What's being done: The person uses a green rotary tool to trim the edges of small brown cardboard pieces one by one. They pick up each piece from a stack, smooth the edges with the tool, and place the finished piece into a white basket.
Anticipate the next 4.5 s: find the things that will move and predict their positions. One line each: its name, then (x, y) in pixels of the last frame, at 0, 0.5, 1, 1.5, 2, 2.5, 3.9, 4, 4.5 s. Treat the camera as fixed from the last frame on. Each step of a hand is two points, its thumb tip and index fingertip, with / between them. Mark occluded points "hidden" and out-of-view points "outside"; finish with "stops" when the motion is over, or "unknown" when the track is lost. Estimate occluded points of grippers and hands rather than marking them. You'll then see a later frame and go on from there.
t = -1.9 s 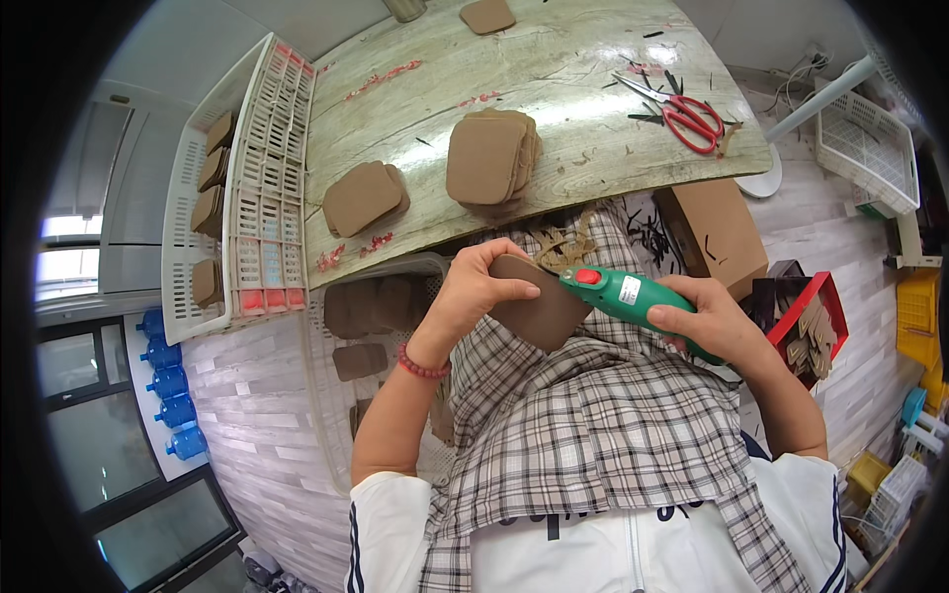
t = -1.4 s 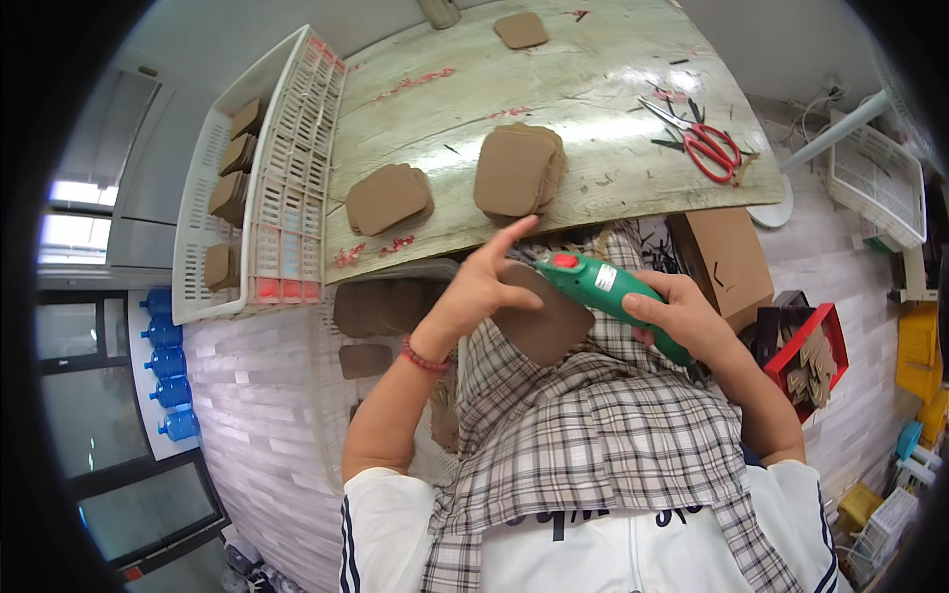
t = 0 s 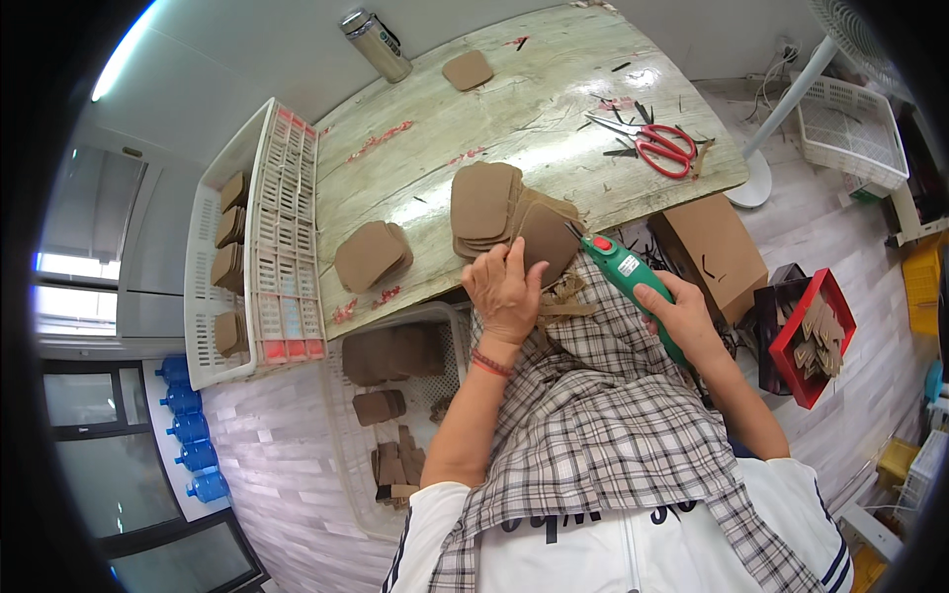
green rotary tool: (633, 274) (639, 277) (637, 279) (614, 282) (618, 275) (630, 267) (629, 310) (630, 311) (621, 325)
brown cardboard piece: (369, 254) (369, 254) (369, 254) (369, 254) (369, 254) (369, 254) (540, 317) (520, 314) (508, 327)
brown cardboard piece: (546, 243) (543, 246) (493, 254) (479, 231) (510, 240) (533, 264) hidden hidden hidden
left hand: (542, 266)/(521, 244) (538, 269)/(509, 246) (501, 268)/(487, 261) (491, 242)/(471, 221) (527, 255)/(502, 231) (548, 281)/(531, 249) (524, 325)/(515, 303) (506, 318)/(494, 299) (496, 318)/(489, 304)
right hand: (638, 290)/(635, 290) (645, 291)/(643, 295) (642, 295)/(640, 292) (625, 302)/(620, 294) (627, 293)/(622, 290) (647, 280)/(638, 283) (643, 326)/(638, 318) (645, 326)/(639, 319) (639, 338)/(633, 335)

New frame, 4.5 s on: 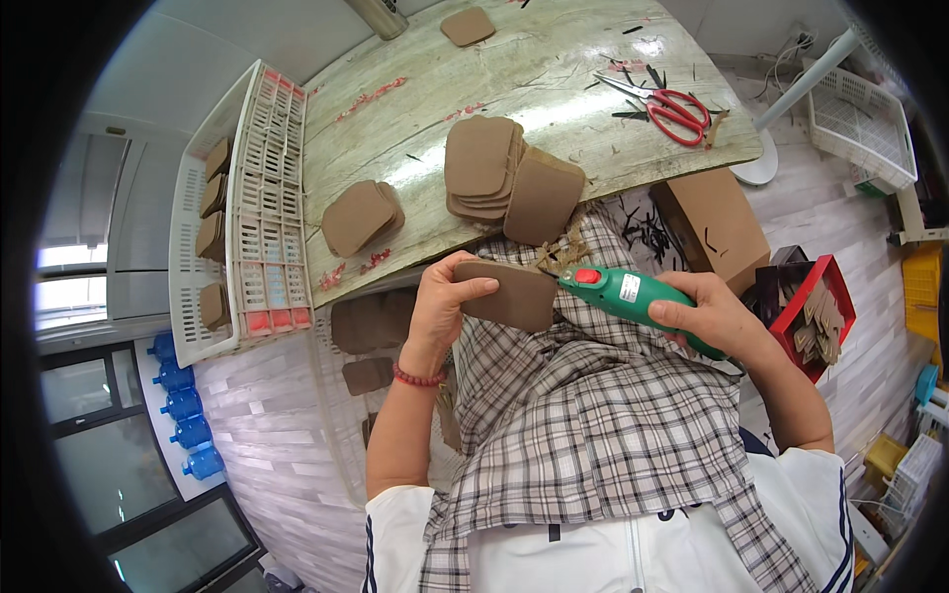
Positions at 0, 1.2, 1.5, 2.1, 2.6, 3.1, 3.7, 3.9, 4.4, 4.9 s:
green rotary tool: (632, 296) (591, 268) (625, 257) (623, 250) (623, 228) (632, 213) (665, 211) (670, 237) (652, 259) (651, 270)
brown cardboard piece: (509, 294) (433, 259) (357, 204) stops
brown cardboard piece: (479, 156) (479, 156) (479, 156) (481, 147) (454, 142) (501, 144) (532, 182) (530, 195) (549, 233) (536, 261)
left hand: (495, 283)/(488, 268) (420, 248)/(412, 208) (359, 193)/(331, 182) (482, 168)/(453, 166) (465, 163)/(444, 144) (513, 167)/(489, 142) (536, 202)/(520, 168) (517, 214)/(511, 179) (537, 254)/(536, 221) (514, 273)/(524, 248)
right hand: (651, 312)/(643, 307) (603, 283)/(598, 280) (637, 277)/(631, 268) (635, 269)/(628, 261) (633, 252)/(625, 241) (642, 237)/(632, 228) (686, 231)/(669, 232) (689, 260)/(675, 251) (666, 286)/(661, 265) (666, 290)/(656, 281)

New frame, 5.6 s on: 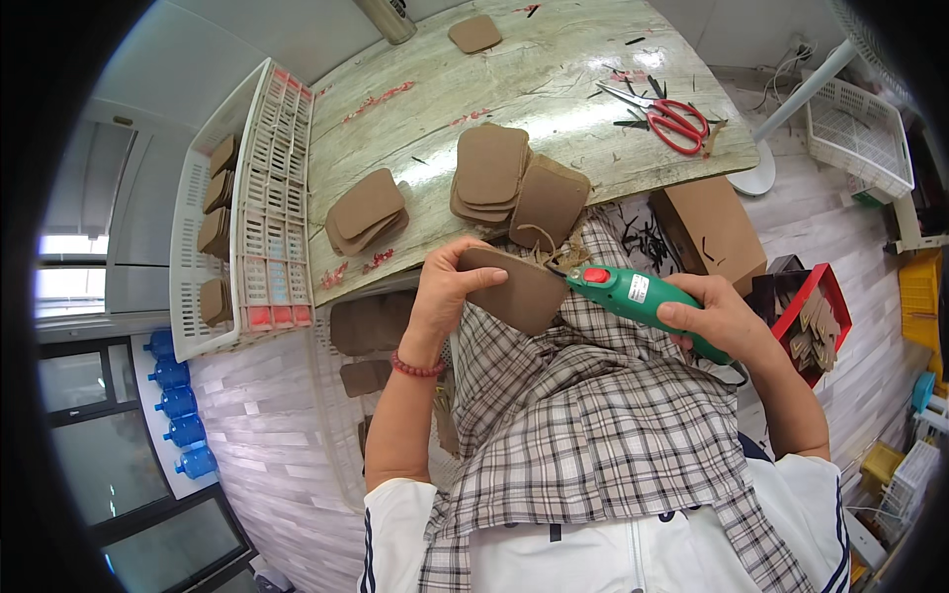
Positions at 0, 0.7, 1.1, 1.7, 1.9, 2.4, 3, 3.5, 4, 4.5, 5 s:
green rotary tool: (641, 296) (621, 295) (583, 262) (630, 256) (634, 259) (628, 256) (647, 250) (634, 255) (636, 254) (647, 234) (664, 263)
brown cardboard piece: (515, 291) (538, 311) (455, 267) (359, 202) stops
brown cardboard piece: (549, 205) (549, 205) (549, 205) (549, 205) (549, 205) (549, 205) (561, 216) (496, 189) (516, 194) (558, 209) (544, 230)
left hand: (503, 275)/(497, 258) (532, 304)/(530, 280) (445, 255)/(442, 206) (485, 182)/(448, 163) (490, 178)/(459, 159) (500, 191)/(471, 169) (557, 241)/(536, 231) (499, 204)/(486, 184) (528, 207)/(505, 184) (571, 231)/(551, 201) (540, 250)/(537, 214)
right hand: (659, 311)/(651, 307) (636, 311)/(628, 304) (600, 278)/(593, 277) (642, 274)/(637, 272) (645, 277)/(639, 272) (638, 272)/(632, 267) (655, 266)/(649, 265) (643, 277)/(637, 268) (644, 276)/(637, 267) (656, 254)/(646, 251) (680, 284)/(671, 276)

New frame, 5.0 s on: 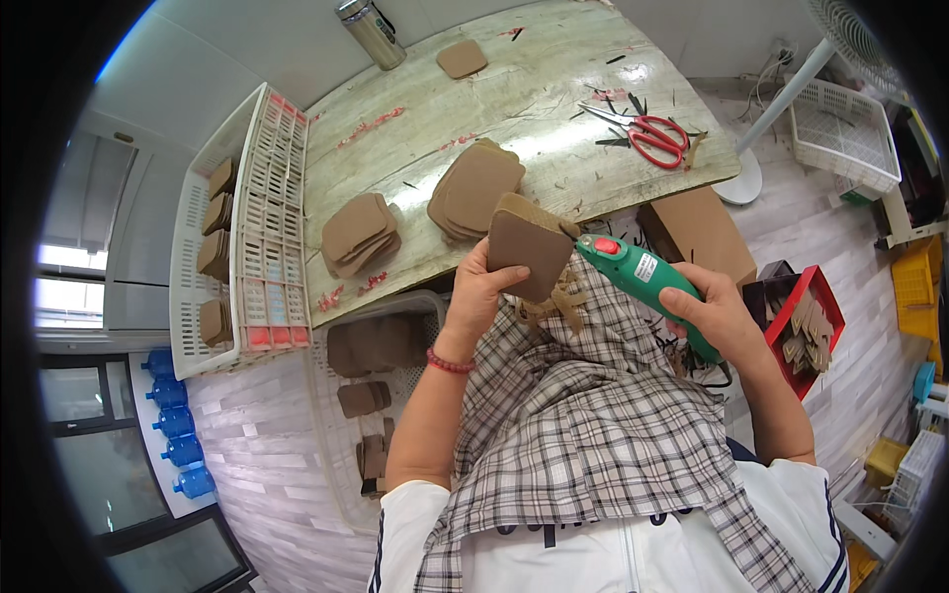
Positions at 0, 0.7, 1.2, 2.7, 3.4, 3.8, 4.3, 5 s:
green rotary tool: (645, 276) (621, 286) (622, 292) (573, 299) (618, 272) (619, 276) (620, 261) (622, 247)
brown cardboard piece: (529, 249) (538, 289) (510, 294) (524, 328) (349, 227) stops
brown cardboard piece: (479, 185) (479, 185) (479, 185) (479, 185) (479, 185) (497, 190) (478, 186) (505, 189)
left hand: (526, 269)/(523, 235) (531, 305)/(535, 266) (497, 295)/(487, 277) (510, 315)/(502, 239) (476, 207)/(442, 181) (487, 214)/(464, 187) (488, 202)/(465, 184) (521, 206)/(495, 182)
right hand: (661, 294)/(653, 288) (634, 306)/(630, 298) (637, 308)/(632, 305) (590, 311)/(583, 307) (628, 285)/(624, 285) (630, 291)/(625, 288) (631, 281)/(624, 277) (631, 265)/(622, 264)

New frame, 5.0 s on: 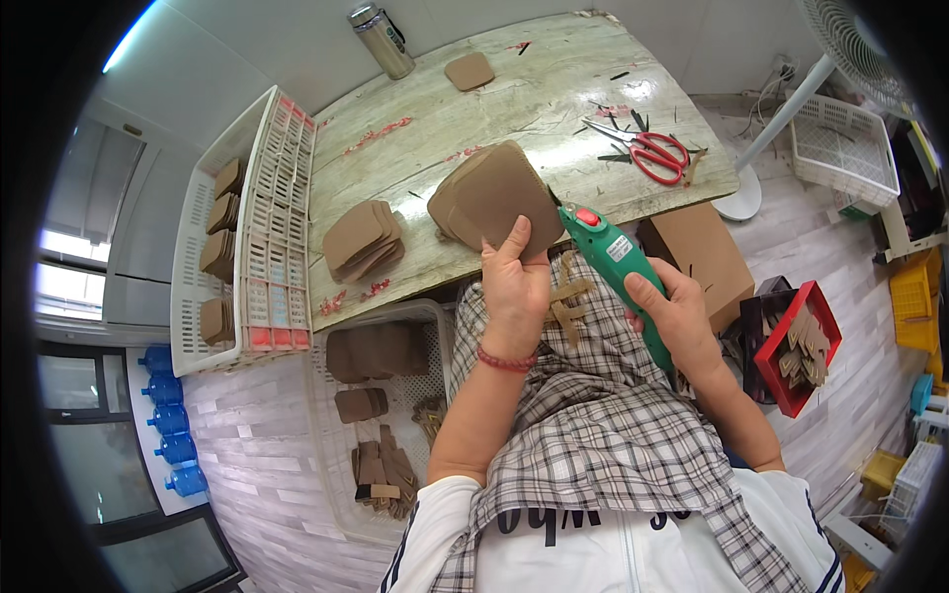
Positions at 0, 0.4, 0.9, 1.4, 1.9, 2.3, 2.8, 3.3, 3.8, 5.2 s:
green rotary tool: (620, 261) (630, 244) (654, 282) (633, 300) (627, 307) (615, 320) (608, 329) (588, 325) (600, 293) (614, 276)
brown cardboard piece: (509, 202) (541, 221) (532, 256) (544, 293) (511, 304) (497, 319) (516, 335) (528, 346) (356, 234) (356, 234)
left hand: (523, 219)/(499, 195) (552, 243)/(536, 217) (523, 277)/(521, 241) (534, 313)/(534, 274) (498, 305)/(488, 290) (485, 305)/(478, 290) (513, 324)/(506, 311) (525, 339)/(527, 296) (335, 228)/(319, 216) (500, 221)/(483, 199)
right hand: (628, 278)/(620, 277) (643, 257)/(635, 267) (671, 298)/(660, 298) (646, 322)/(643, 308) (643, 323)/(635, 321) (632, 336)/(625, 332) (623, 345)/(619, 338) (602, 338)/(597, 334) (614, 309)/(608, 308) (622, 296)/(616, 289)

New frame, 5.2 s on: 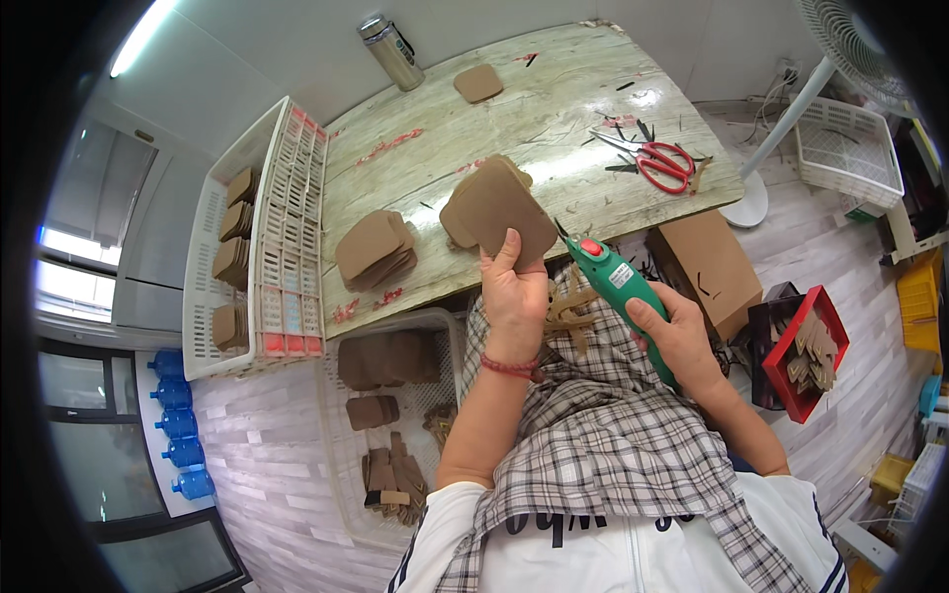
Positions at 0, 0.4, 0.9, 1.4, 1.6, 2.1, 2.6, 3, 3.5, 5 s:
green rotary tool: (621, 285) (630, 262) (650, 283) (641, 314) (635, 309) (634, 320) (622, 334) (612, 334) (581, 315) (625, 297)
brown cardboard piece: (504, 216) (544, 229) (540, 253) (546, 292) (551, 301) (533, 320) (511, 328) (533, 339) (528, 348) (370, 241)
brown cardboard piece: hidden (483, 206) (483, 206) (483, 206) (483, 206) (483, 206) (483, 206) (483, 206) (483, 206) (500, 230)
left hand: (511, 231)/(494, 210) (551, 250)/(536, 224) (536, 273)/(530, 246) (534, 310)/(539, 281) (540, 317)/(544, 289) (516, 329)/(524, 309) (501, 314)/(494, 298) (525, 329)/(520, 315) (522, 336)/(526, 286) (508, 243)/(492, 231)
right hand: (630, 304)/(624, 297) (638, 283)/(631, 281) (664, 300)/(655, 298) (653, 335)/(650, 319) (647, 331)/(643, 323) (648, 336)/(642, 330) (638, 351)/(632, 343) (626, 352)/(622, 343) (594, 328)/(591, 326) (634, 313)/(630, 309)

